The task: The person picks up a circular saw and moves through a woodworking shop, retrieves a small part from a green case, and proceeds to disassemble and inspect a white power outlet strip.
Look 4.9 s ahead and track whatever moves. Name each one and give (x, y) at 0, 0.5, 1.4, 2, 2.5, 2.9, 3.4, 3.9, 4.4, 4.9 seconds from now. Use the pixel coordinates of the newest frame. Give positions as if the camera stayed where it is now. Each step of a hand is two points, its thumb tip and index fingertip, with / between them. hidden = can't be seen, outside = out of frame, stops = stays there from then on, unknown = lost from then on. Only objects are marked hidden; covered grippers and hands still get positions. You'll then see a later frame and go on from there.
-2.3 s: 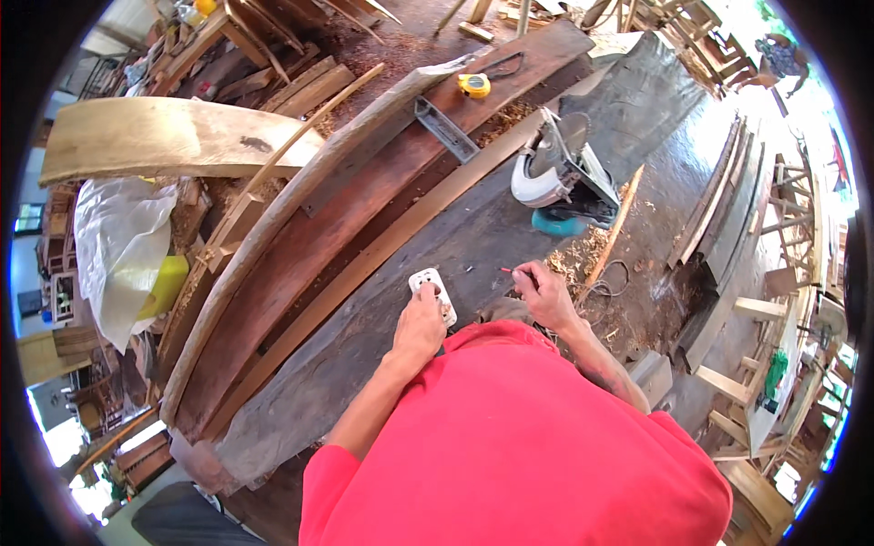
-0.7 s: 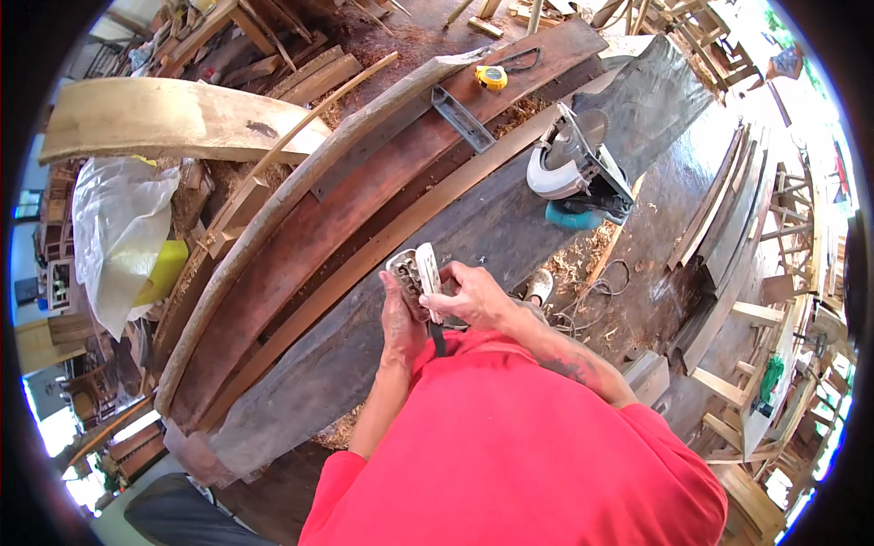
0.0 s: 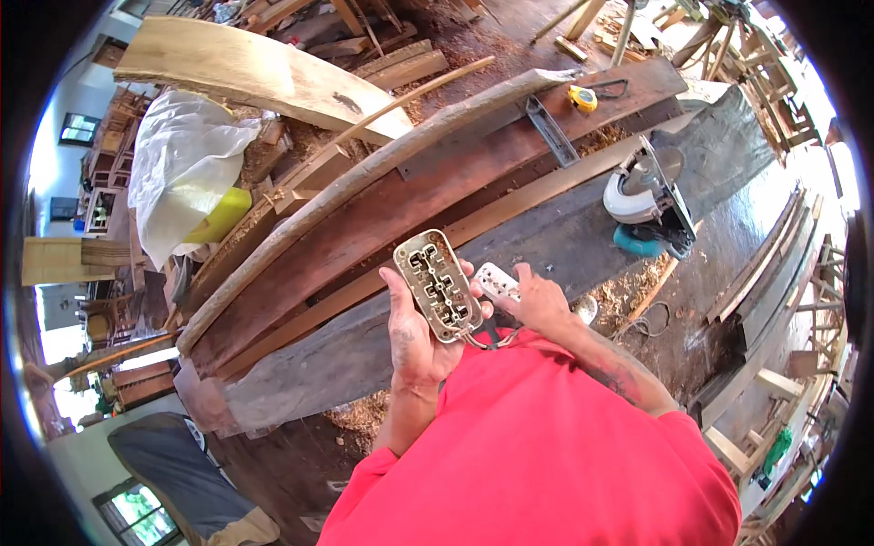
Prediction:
white power strip base with metal contacts and cord: (438, 285) (517, 330) (547, 362) (550, 362) (549, 363) (548, 363) (548, 366) (547, 364) (545, 361) (547, 368)
small metal screwdriver bit: hidden (612, 302) (560, 370) (555, 369) (553, 370) (552, 369) (550, 372) (549, 369) (557, 367) (557, 373)
left hand: (380, 274)/(443, 248) (479, 290)/(536, 304) (557, 375)/(550, 332) (556, 373)/(555, 355) (556, 373)/(555, 356) (558, 374)/(557, 359) (555, 377)/(554, 359) (552, 374)/(556, 351) (554, 370)/(553, 348) (556, 382)/(554, 355)
right hand: (507, 295)/(522, 272) (602, 298)/(598, 302) (572, 387)/(571, 367) (565, 386)/(567, 372) stops

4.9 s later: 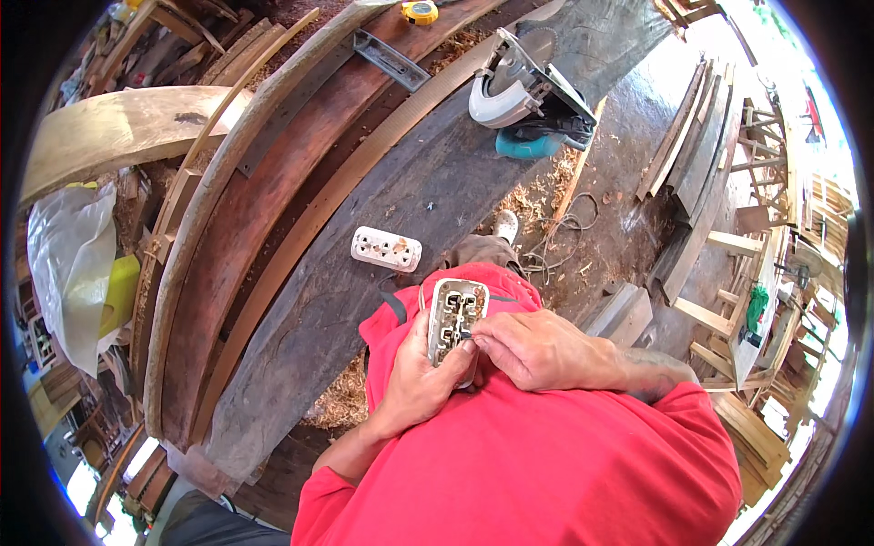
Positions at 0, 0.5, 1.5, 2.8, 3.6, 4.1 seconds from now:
small metal screwdriver bit: (466, 334) (465, 339) (472, 341) (471, 333) (467, 326) (470, 302)
left hand: (470, 342)/(459, 311) (471, 348)/(459, 326) (474, 347)/(466, 333) (480, 336)/(470, 317) (471, 336)/(463, 316) (474, 326)/(476, 305)
right hand: (484, 351)/(481, 335) (484, 359)/(490, 348) (490, 360)/(501, 352) (489, 344)/(485, 334) (483, 344)/(490, 338) (492, 318)/(483, 300)

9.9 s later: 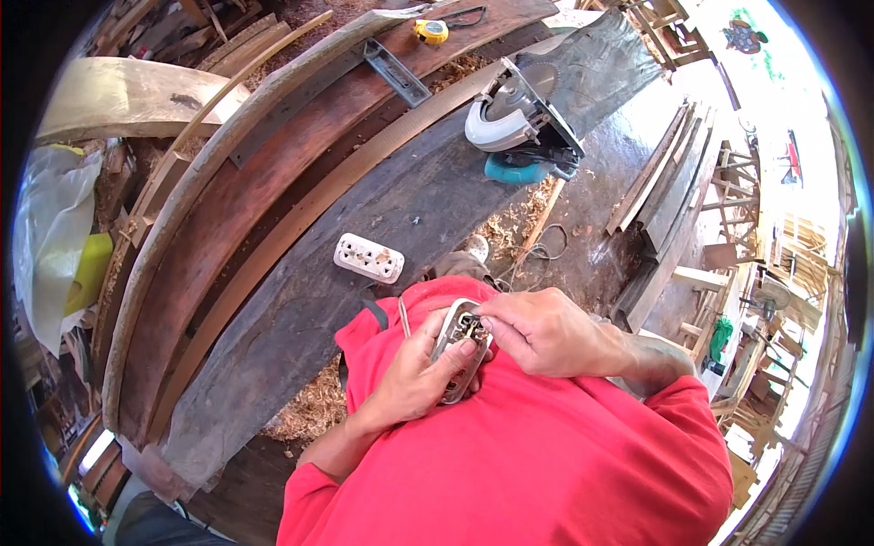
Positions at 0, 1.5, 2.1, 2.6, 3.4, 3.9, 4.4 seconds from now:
white power strip base with metal contacts and cord: (462, 348) (446, 338) (432, 321) (444, 324) stops
small metal screwdriver bit: (477, 319) (475, 301) (457, 356) (449, 357) hidden hidden hidden
left hand: (472, 342)/(476, 315) (425, 300)/(470, 307) (393, 290)/(446, 282) (416, 295)/(453, 288) (422, 303)/(449, 297) stops
right hand: (492, 324)/(488, 318) (489, 310)/(483, 301) (480, 370)/(470, 353) (474, 372)/(479, 364) (473, 374)/(475, 364) (470, 377)/(467, 365) (471, 376)/(467, 363)

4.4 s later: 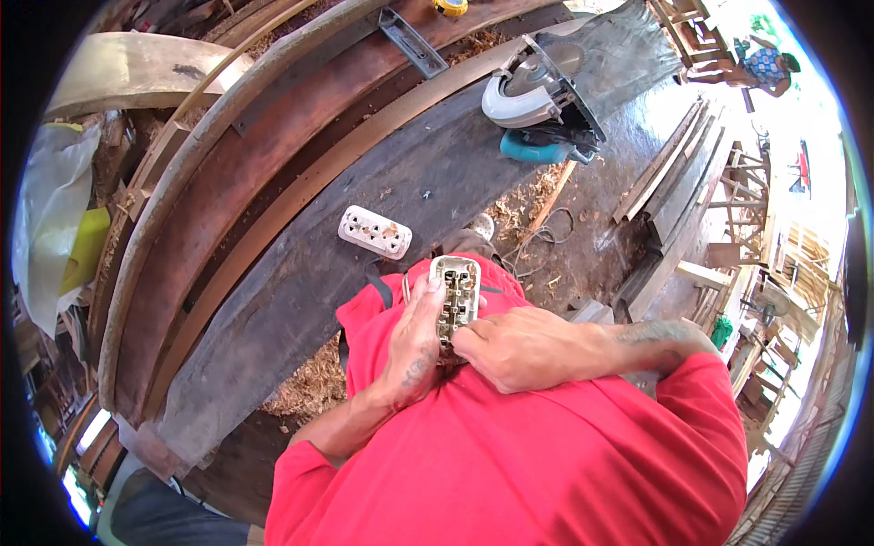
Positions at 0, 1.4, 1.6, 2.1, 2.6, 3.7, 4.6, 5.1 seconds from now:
white power strip base with metal contacts and cord: (455, 307) (474, 310) (478, 309) (468, 306) (471, 308) (470, 307) (472, 304) (477, 301)
left hand: (431, 281)/(462, 280) (461, 284)/(470, 274) (468, 287)/(477, 276) (451, 275)/(478, 277) (453, 276)/(479, 276) (453, 278)/(465, 273) (455, 274)/(473, 264) (464, 274)/(476, 267)
right hand: (480, 361)/(476, 347) (500, 358)/(491, 345) (499, 360)/(487, 345) (492, 353)/(492, 338) (501, 356)/(500, 341) (491, 352)/(491, 337) stops

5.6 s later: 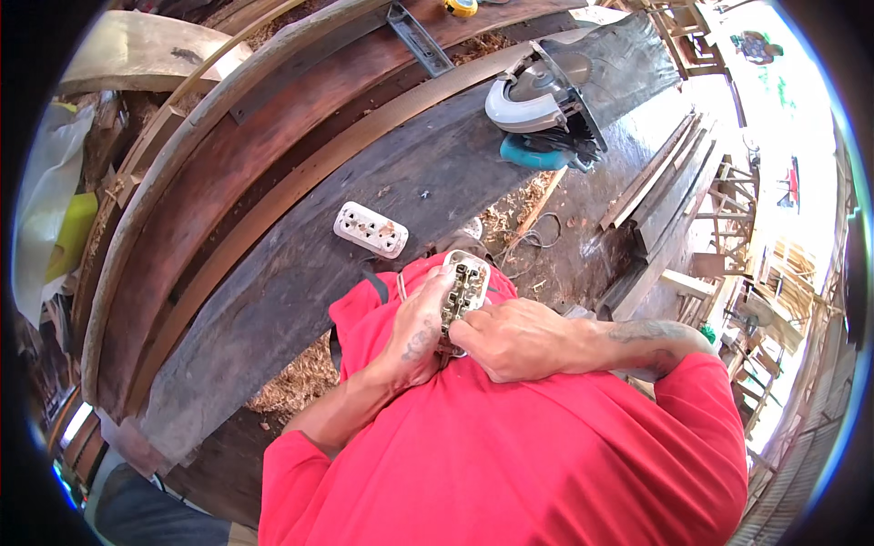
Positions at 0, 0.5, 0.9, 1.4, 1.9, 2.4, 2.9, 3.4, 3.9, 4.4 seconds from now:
white power strip base with metal contacts and cord: (462, 300) (464, 297) (471, 304) (468, 309) (464, 312) (472, 307) (470, 309) (465, 310) (212, 299) (301, 267)
small metal screwdriver bit: hidden hidden (480, 324) (469, 310) (466, 312) (459, 339) (472, 325) (487, 310) (491, 212) hidden
left hand: (441, 269)/(466, 270) (441, 269)/(471, 267) (443, 270)/(472, 270) (453, 273)/(488, 282) (449, 278)/(477, 273) (449, 272)/(487, 276) (443, 275)/(480, 276) (437, 266)/(492, 285) (210, 296)/(207, 257) (260, 277)/(285, 237)
right hand: (474, 349)/(473, 339) (478, 353)/(478, 341) (498, 338)/(504, 329) (490, 330)/(494, 320) (486, 328)/(492, 321) (484, 358)/(486, 349) (480, 365)/(481, 356) (504, 321)/(508, 312) (488, 226)/(494, 220) (386, 247)/(404, 217)

